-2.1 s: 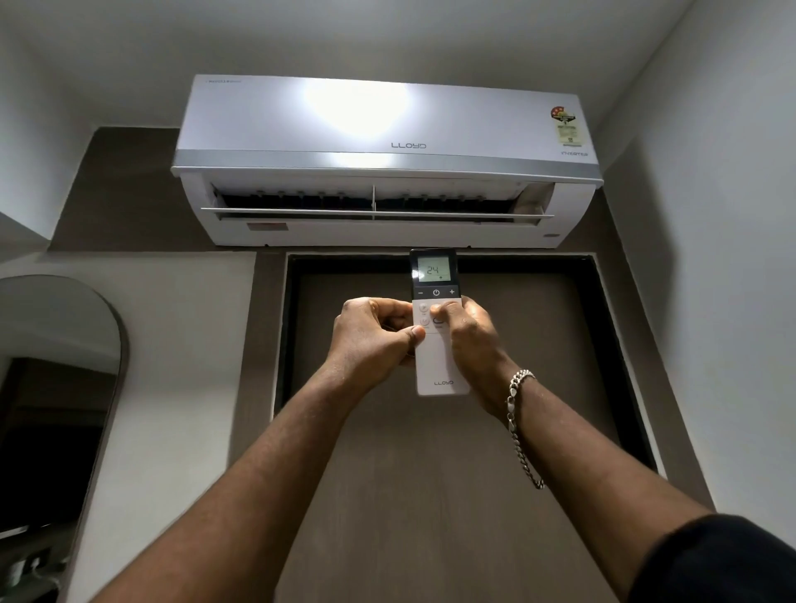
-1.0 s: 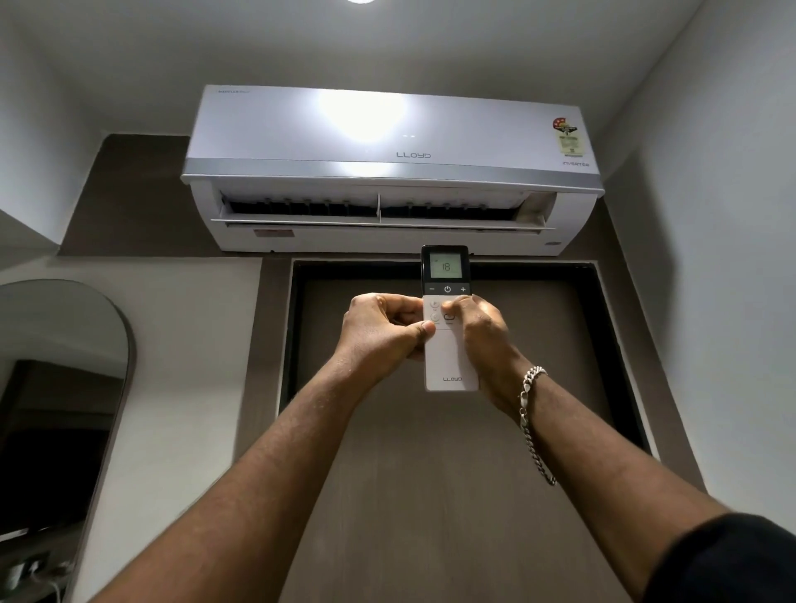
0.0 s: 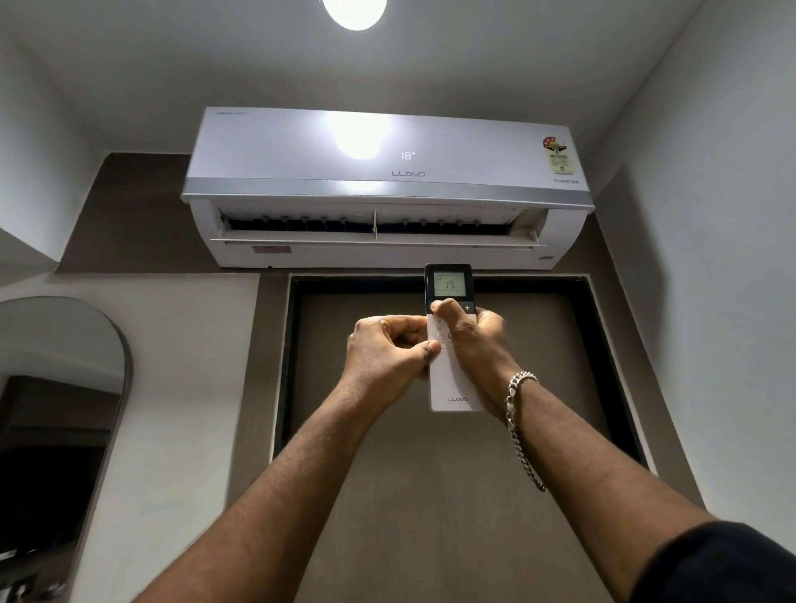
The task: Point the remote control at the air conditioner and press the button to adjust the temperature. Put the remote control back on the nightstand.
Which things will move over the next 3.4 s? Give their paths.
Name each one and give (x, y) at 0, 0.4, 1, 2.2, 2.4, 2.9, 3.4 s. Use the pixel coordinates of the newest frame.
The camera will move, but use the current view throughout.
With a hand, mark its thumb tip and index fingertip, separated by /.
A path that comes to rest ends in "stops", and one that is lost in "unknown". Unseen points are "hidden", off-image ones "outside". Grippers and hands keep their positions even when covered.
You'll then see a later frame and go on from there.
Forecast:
white air conditioner remote: (454, 337) (448, 341) (442, 343) (536, 524) outside outside hidden
left hand: (439, 342)/(432, 328) (435, 345)/(428, 333) (429, 347)/(420, 335) (522, 542)/(524, 531) outside outside unknown
right hand: (437, 300)/(446, 317) (429, 305)/(436, 322) (426, 307)/(432, 322) (560, 519)/(536, 527) outside unknown

